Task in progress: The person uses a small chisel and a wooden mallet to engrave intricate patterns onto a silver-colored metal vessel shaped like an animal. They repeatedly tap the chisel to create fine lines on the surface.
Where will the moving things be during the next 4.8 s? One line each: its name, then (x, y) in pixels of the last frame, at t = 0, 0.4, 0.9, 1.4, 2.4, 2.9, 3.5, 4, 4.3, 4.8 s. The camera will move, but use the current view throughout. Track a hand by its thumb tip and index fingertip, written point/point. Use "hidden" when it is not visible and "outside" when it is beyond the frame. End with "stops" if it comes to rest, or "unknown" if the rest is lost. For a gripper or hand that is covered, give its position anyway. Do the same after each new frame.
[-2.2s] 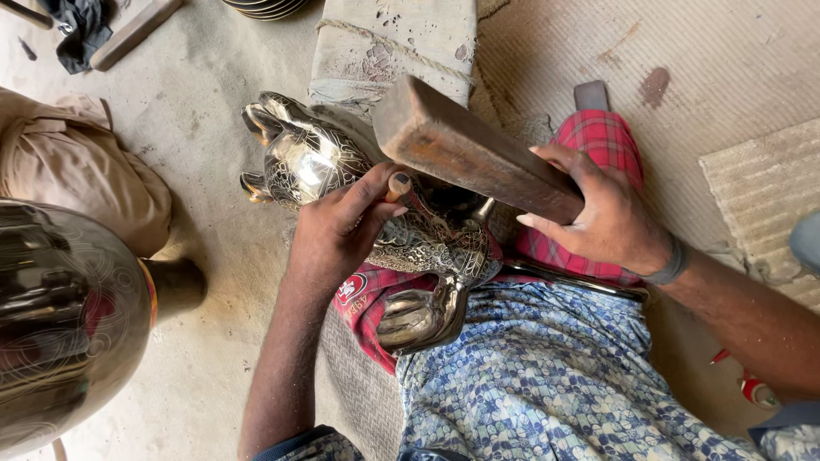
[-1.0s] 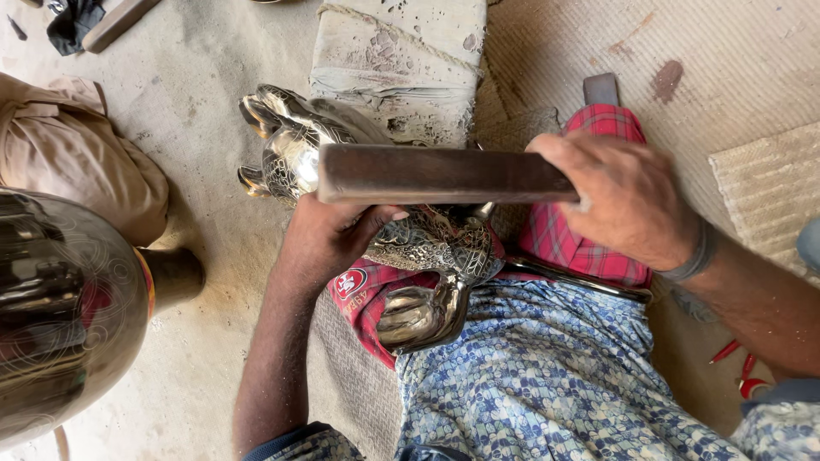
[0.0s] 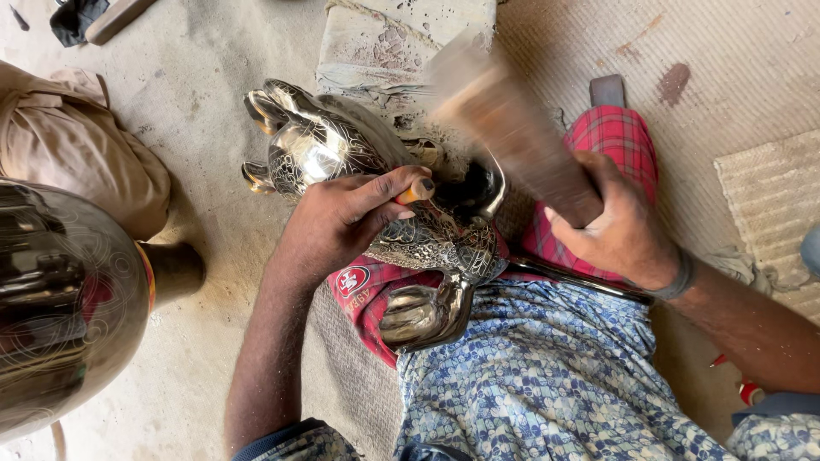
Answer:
wooden bar mallet: (519, 138) (547, 113) (487, 174) (473, 144) (505, 192) (500, 198) (515, 192) (471, 188) (505, 173) (495, 135)
small orange-handled chisel: (415, 192) (418, 195) (410, 200) (351, 236) hidden hidden hidden hidden hidden (365, 242)
left hand: (402, 218)/(411, 172) (403, 224)/(412, 178) (402, 221)/(412, 203) (379, 223)/(341, 216) (371, 245)/(360, 223) (372, 232)/(359, 211) (378, 230)/(358, 222) (379, 233)/(359, 223) (373, 219)/(368, 219) (379, 228)/(358, 214)
right hand: (555, 207)/(571, 151) (550, 196)/(566, 159) (554, 223)/(561, 170) (545, 179)/(522, 119) (542, 141)/(481, 137) (566, 167)/(513, 147) (573, 139)/(530, 143) (539, 171)/(517, 127) (574, 136)/(524, 127) (552, 115)/(503, 98)

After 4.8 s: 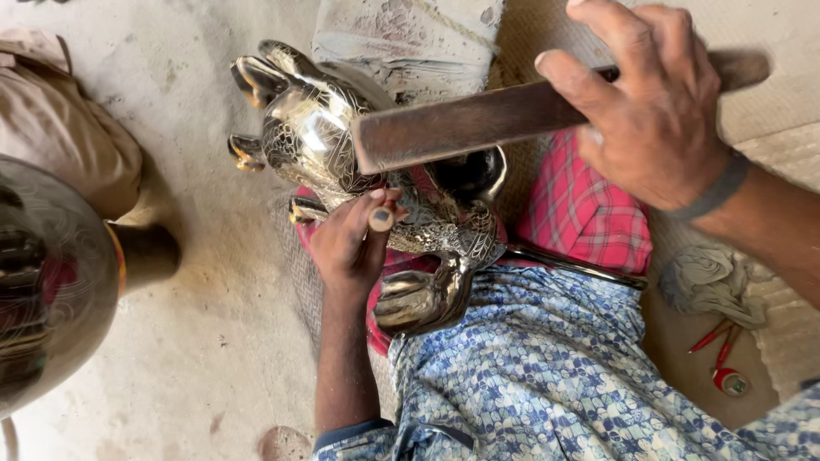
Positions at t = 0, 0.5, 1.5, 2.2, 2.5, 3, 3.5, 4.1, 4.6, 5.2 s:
wooden bar mallet: (532, 110) (540, 139) (604, 74) (495, 160) (507, 180) (436, 177) (506, 169) (470, 188) (530, 125) (377, 214)
small orange-handled chisel: (382, 218) (387, 214) (399, 205) (321, 197) (366, 200) hidden hidden hidden (372, 215) hidden
left hand: (395, 204)/(379, 187) (392, 207)/(384, 189) (400, 213)/(392, 187) (350, 201)/(303, 183) (391, 194)/(361, 175) (379, 195)/(368, 182) (382, 205)/(378, 204) (381, 208)/(380, 197) (399, 204)/(370, 189) (386, 218)/(367, 210)
right hand: (590, 95)/(550, 70) (604, 115)/(557, 90) (598, 123)/(597, 77) (536, 195)/(530, 147) (547, 243)/(543, 189) (523, 159)/(470, 102) (546, 151)/(497, 115) (533, 156)/(490, 117) (577, 125)/(532, 78) (545, 148)/(499, 118)

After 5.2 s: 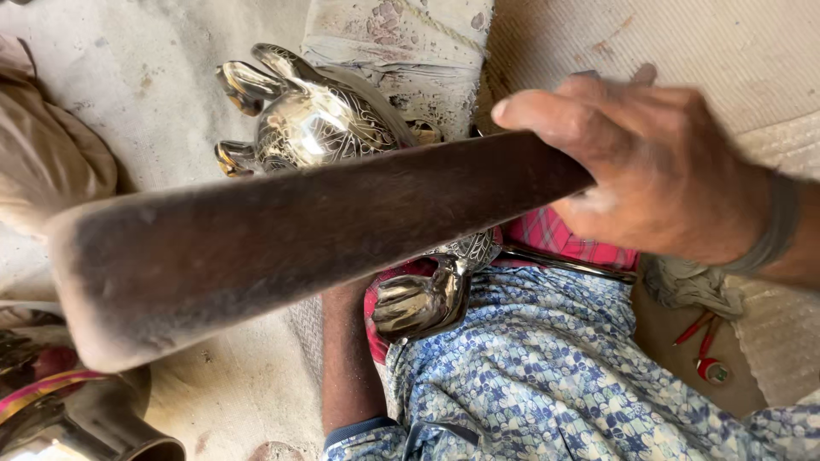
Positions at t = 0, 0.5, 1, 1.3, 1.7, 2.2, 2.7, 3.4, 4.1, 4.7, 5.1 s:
wooden bar mallet: (372, 218) (476, 189) (489, 175) (471, 182) (486, 191) (536, 225) (602, 206) (591, 230) (609, 145) (545, 47) (447, 122)
small orange-handled chisel: hidden hidden hidden hidden hidden (361, 238) (243, 182) (298, 177) (394, 168) (386, 161) (387, 163)
engraved silver animal-shaped vessel: (346, 138) (346, 138) (346, 138) (346, 138) (346, 138) (346, 138) (373, 191) (363, 193) (437, 194) stops
left hand: (377, 225)/(358, 217) (378, 231)/(362, 220) (378, 235)/(351, 216) (375, 234)/(354, 226) (368, 235)/(353, 217) (367, 226)/(358, 213) (253, 190)/(238, 180) (275, 198)/(276, 188) (415, 183)/(389, 149) (396, 177)/(380, 147) (397, 176)/(385, 159)
right hand: (532, 150)/(487, 121) (529, 152)/(488, 129) (559, 148)/(521, 121) (561, 154)/(535, 116) (574, 153)/(547, 121) (577, 226)/(579, 163) (618, 281)/(616, 217) (597, 284)/(617, 238) (586, 204)/(611, 180) (543, 149)/(569, 78) (541, 147)/(548, 89)

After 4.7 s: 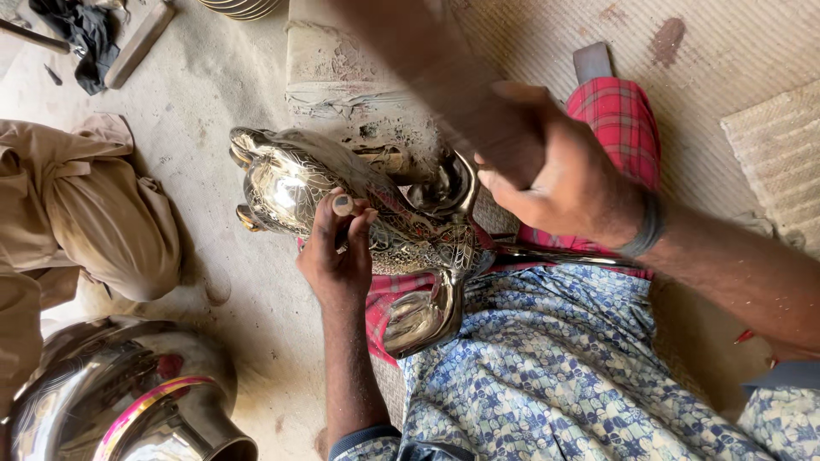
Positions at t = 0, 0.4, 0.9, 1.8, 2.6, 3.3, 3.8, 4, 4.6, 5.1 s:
wooden bar mallet: (448, 77) (352, 186) (374, 167) (378, 179) (393, 177) (410, 182) (417, 181) (419, 179) (395, 183) (428, 153)
small orange-handled chisel: (346, 206) (348, 208) (350, 210) hidden hidden hidden (371, 220) (373, 218) (366, 214) (349, 206)
left hand: (363, 217)/(335, 197) (363, 216)/(347, 204) (367, 219)/(353, 210) (375, 218)/(355, 197) (377, 216)/(360, 192) (381, 225)/(363, 202) (379, 229)/(363, 203) (379, 226)/(364, 199) (378, 224)/(363, 194) (371, 220)/(339, 193)
right hand: (483, 174)/(476, 106) (466, 180)/(441, 132) (491, 163)/(468, 142) (486, 182)/(458, 134) (485, 187)/(462, 136) (493, 188)/(471, 146) (504, 192)/(482, 146) (504, 190)/(483, 145) (490, 180)/(464, 132) (511, 184)/(479, 123)

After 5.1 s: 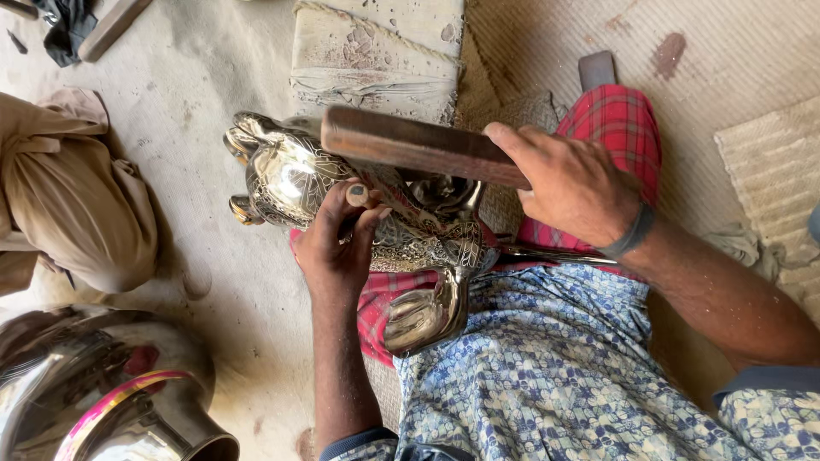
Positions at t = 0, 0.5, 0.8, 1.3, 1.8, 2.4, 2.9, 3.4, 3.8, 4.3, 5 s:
wooden bar mallet: (442, 150) (377, 142) (413, 182) (406, 182) (449, 157) (445, 227) (400, 252) (426, 251) (460, 177) (572, 220) (575, 229)
small orange-handled chisel: (361, 197) (365, 202) (352, 209) (329, 221) (304, 234) hidden hidden hidden (277, 264) (268, 253) (267, 242)
left hand: (381, 213)/(353, 184) (379, 215)/(354, 190) (382, 215)/(359, 189) (381, 215)/(366, 204) (352, 231)/(320, 221) (376, 243)/(350, 243) (383, 241)/(373, 236) (374, 236)/(370, 231) (302, 258)/(252, 259) (275, 255)/(264, 246) (277, 244)/(262, 237)
right hand: (522, 186)/(496, 122) (493, 177)/(476, 117) (505, 163)/(479, 129) (501, 175)/(484, 139) (531, 199)/(510, 133) (480, 194)/(432, 177) (483, 196)/(451, 177) (484, 208)/(443, 192) (543, 200)/(520, 151) (604, 279)/(607, 223) (603, 286)/(614, 236)

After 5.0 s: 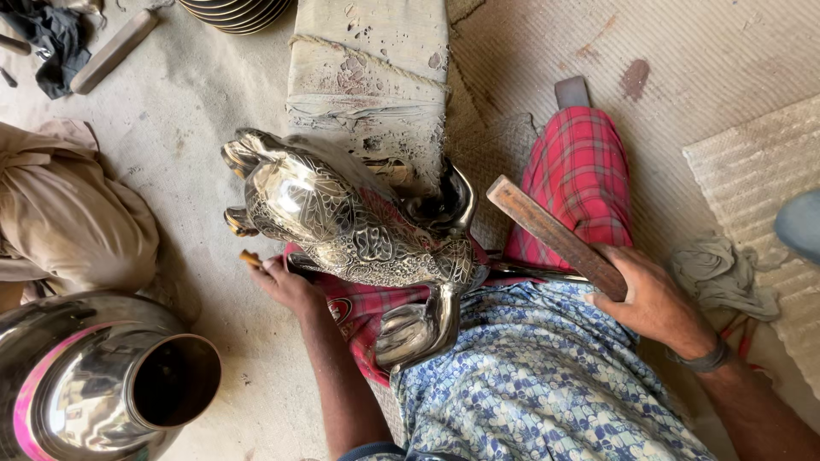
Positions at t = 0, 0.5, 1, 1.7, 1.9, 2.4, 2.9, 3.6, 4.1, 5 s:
wooden bar mallet: (559, 238) (555, 243) (557, 242) (488, 167) (456, 187) (431, 91) (481, 185) (474, 185) (448, 171) (447, 160)
small orange-handled chisel: (254, 260) (249, 259) (250, 248) (380, 229) stops
left hand: (265, 262)/(248, 256) (257, 265)/(250, 257) (263, 252)/(253, 245) (401, 241)/(372, 218) (400, 240)/(373, 216) (400, 241)/(374, 214) (403, 240)/(378, 214) stops
right hand: (587, 293)/(596, 245) (592, 294)/(593, 246) (594, 298)/(592, 253) (522, 240)/(530, 167) (515, 234)/(502, 171) (484, 174)/(466, 115) (516, 192)/(482, 149) (514, 199)/(483, 161) (516, 196)/(484, 148) (503, 200)/(474, 149)

